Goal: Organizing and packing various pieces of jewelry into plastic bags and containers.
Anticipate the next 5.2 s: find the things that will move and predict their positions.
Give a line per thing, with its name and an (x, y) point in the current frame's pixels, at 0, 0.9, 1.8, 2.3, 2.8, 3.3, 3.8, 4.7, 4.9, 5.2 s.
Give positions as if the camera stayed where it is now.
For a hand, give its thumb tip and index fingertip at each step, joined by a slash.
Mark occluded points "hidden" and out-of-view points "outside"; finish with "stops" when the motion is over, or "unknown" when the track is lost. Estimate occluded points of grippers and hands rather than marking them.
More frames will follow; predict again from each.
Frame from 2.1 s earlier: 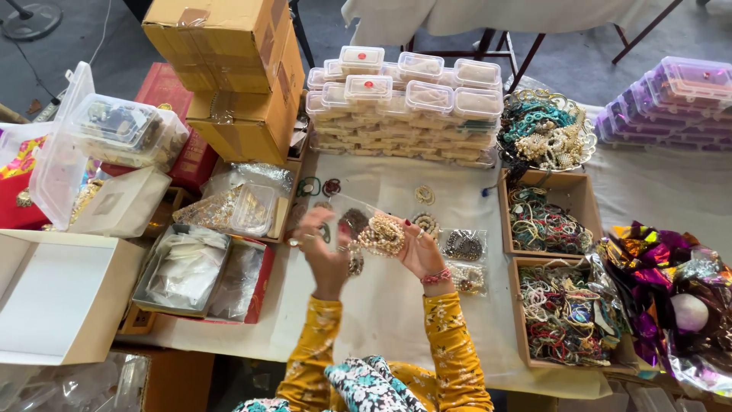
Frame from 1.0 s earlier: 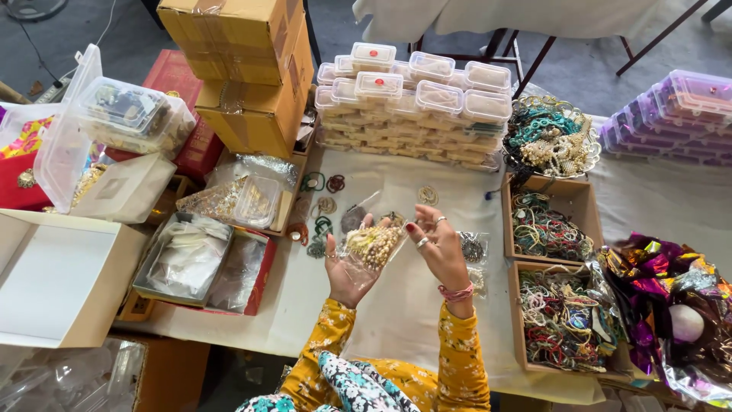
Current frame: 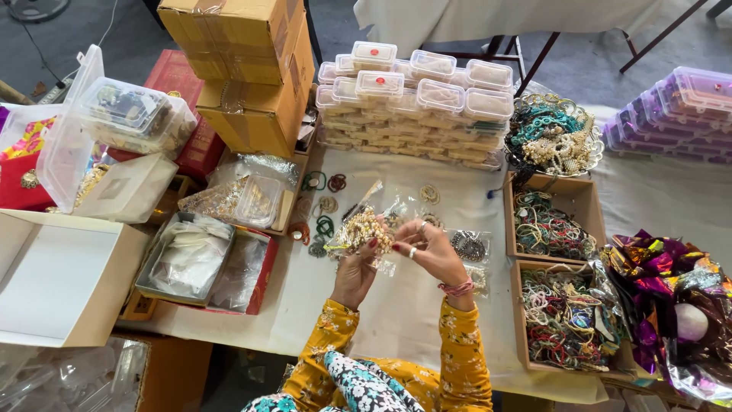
clear bag of gold and pearl beads: (364, 232) (375, 235) (378, 234) (390, 243) (389, 239) (389, 242) (388, 241) (385, 229) (387, 230) (389, 235)
left hand: (371, 242)/(371, 216) (373, 240)/(369, 216) (377, 240)/(362, 209) (366, 234)/(376, 232) (357, 226)/(371, 223) (355, 238)/(366, 220) (353, 234)/(365, 221) (369, 245)/(368, 216) (371, 246)/(368, 217) (373, 251)/(362, 212)
right hand: (396, 245)/(398, 238) (390, 248)/(396, 226) (394, 245)/(389, 234) (410, 227)/(397, 234) (416, 218)/(410, 208) (423, 224)/(408, 226) (423, 240)/(406, 230) (403, 237)/(399, 208) (407, 239)/(404, 209) (409, 246)/(406, 210)

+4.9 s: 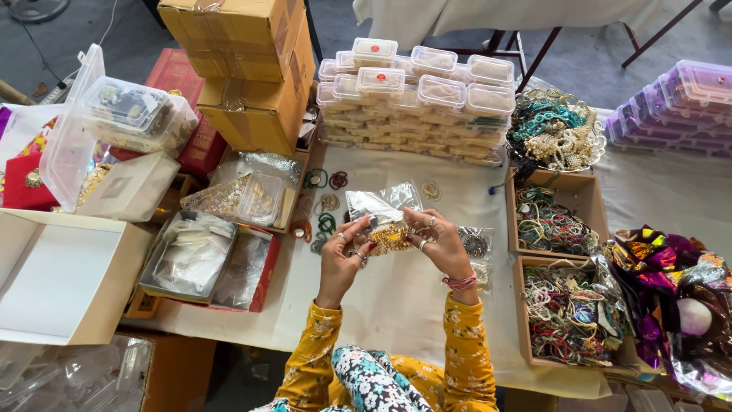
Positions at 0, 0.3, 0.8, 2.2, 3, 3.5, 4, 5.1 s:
clear bag of gold and pearl beads: (387, 229) (388, 234) (385, 244) (419, 225) (482, 208) (471, 204) (478, 205) (478, 205)
left hand: (371, 246)/(367, 216) (373, 250)/(362, 212) (369, 251)/(361, 217) (377, 254)/(374, 238) (369, 294)/(377, 298) (370, 299)/(379, 304) (370, 297)/(379, 302) (359, 286)/(365, 283)
right hand: (407, 238)/(403, 207) (409, 245)/(405, 209) (405, 247)/(403, 237) (440, 228)/(441, 213) (494, 210)/(504, 206) (483, 205)/(502, 197) (446, 232)/(474, 210) (428, 287)/(443, 271)

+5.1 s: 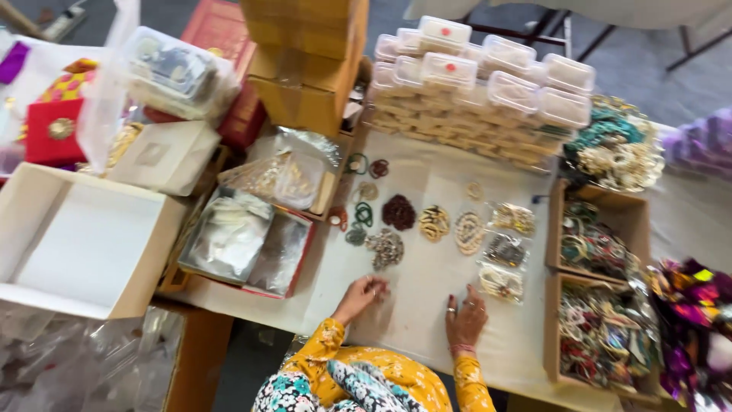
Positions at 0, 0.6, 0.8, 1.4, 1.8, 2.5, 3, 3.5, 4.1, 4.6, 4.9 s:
small clear plastic bag: hidden hidden hidden (320, 151) (404, 249) (409, 295) (410, 301) (413, 302) (420, 293) stops
left hand: (380, 286)/(386, 283) (327, 158)/(301, 144) (318, 160)/(304, 153) (314, 156)/(315, 158) (386, 256)/(396, 254) (418, 290)/(401, 274) (412, 293)/(404, 293) (410, 294)/(402, 296) (413, 302)/(404, 302) (418, 308)/(410, 307) (420, 308)/(410, 307)
right hand: (452, 296)/(469, 284) (450, 299)/(469, 286) (448, 302)/(465, 292) (449, 297)/(470, 285) (444, 288)/(422, 270) (426, 295)/(434, 301) (415, 300)/(418, 303) (433, 305)/(434, 304) (429, 311)/(422, 298) (420, 307)/(421, 295) (420, 310)/(422, 301)

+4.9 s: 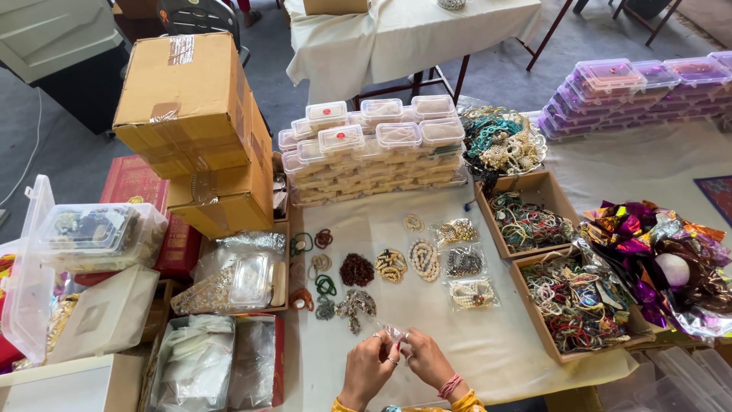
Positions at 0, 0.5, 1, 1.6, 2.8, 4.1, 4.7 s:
dark red bead necklace: (357, 269) (357, 269) (357, 269) (357, 269) (360, 268) (380, 303) (381, 310)
small clear plastic bag: (393, 338) (408, 319) (399, 338) (389, 325) (350, 311) (361, 331) (371, 336)
left hand: (396, 347)/(387, 351) (408, 360)/(384, 308) (408, 379)/(387, 306) (397, 351)/(361, 298) (376, 335)/(320, 301) (393, 344)/(342, 308) (386, 342)/(342, 307)
right hand: (404, 351)/(402, 341) (404, 344)/(406, 308) (398, 361)/(387, 318) (414, 314)/(408, 306) (360, 279)/(355, 265) (386, 295)/(376, 286) (385, 312)/(377, 305)

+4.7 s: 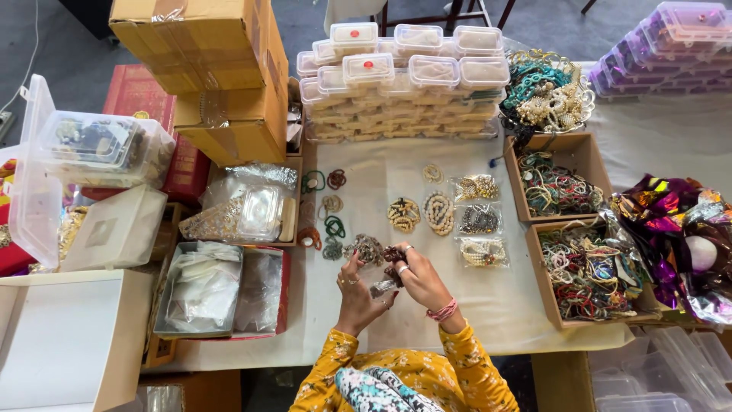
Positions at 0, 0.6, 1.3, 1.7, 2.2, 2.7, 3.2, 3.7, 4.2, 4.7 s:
dark red bead necklace: (395, 261) (400, 260) (415, 235) (416, 216) (399, 219) (397, 231) (395, 237) (388, 242) (392, 235) (391, 237)
small clear plastic bag: (381, 285) (380, 276) (382, 278) (379, 269) (387, 252) (388, 250) (389, 250) (384, 252) (382, 248) (380, 247)
left hand: (395, 292)/(355, 253) (373, 283)/(371, 262) (368, 265)/(369, 265) (365, 242)/(368, 241) (371, 219)/(377, 218) (376, 220)/(384, 218) (372, 217)/(378, 219) (367, 220)/(372, 217) stops
right hand: (399, 263)/(391, 255) (404, 256)/(397, 255) (427, 232)/(418, 232) (446, 195)/(434, 197) (431, 179)/(420, 175) (419, 196)/(407, 192) (413, 197)/(409, 188) (403, 225)/(394, 211) (410, 208)/(401, 198) (393, 231)/(402, 216)

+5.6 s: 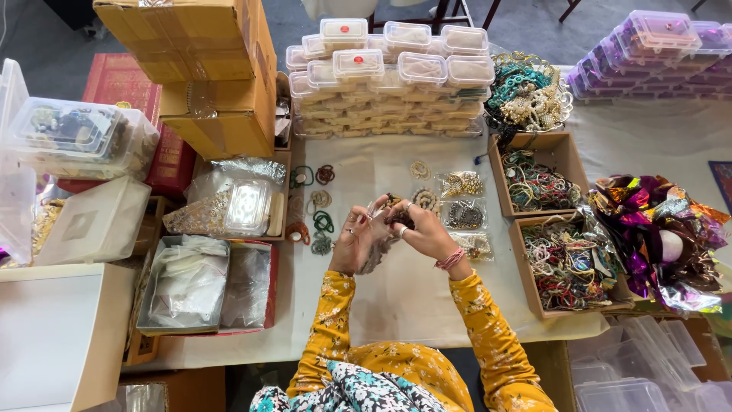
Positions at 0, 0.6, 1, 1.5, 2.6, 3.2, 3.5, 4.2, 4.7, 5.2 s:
small clear plastic bag: (373, 238) (375, 240) (384, 219) (379, 219) (382, 226) (388, 215) (385, 211) (392, 215) (395, 211) (389, 201)
left hand: (363, 218)/(367, 217) (366, 212)/(370, 211) (342, 214)/(379, 210) (345, 228)/(378, 196) (350, 231)/(390, 202) (351, 224)/(394, 197) (346, 220)/(387, 191) (347, 221)/(397, 196) (353, 219)/(402, 193) (360, 218)/(381, 186)
right hand: (393, 226)/(392, 214) (387, 238)/(392, 221) (400, 214)/(405, 205) (424, 215)/(409, 206) (419, 220)/(409, 203) (430, 203)/(419, 185) (429, 219)/(433, 200) (438, 235)/(433, 222) (458, 204)/(450, 181) (442, 200)/(439, 195)

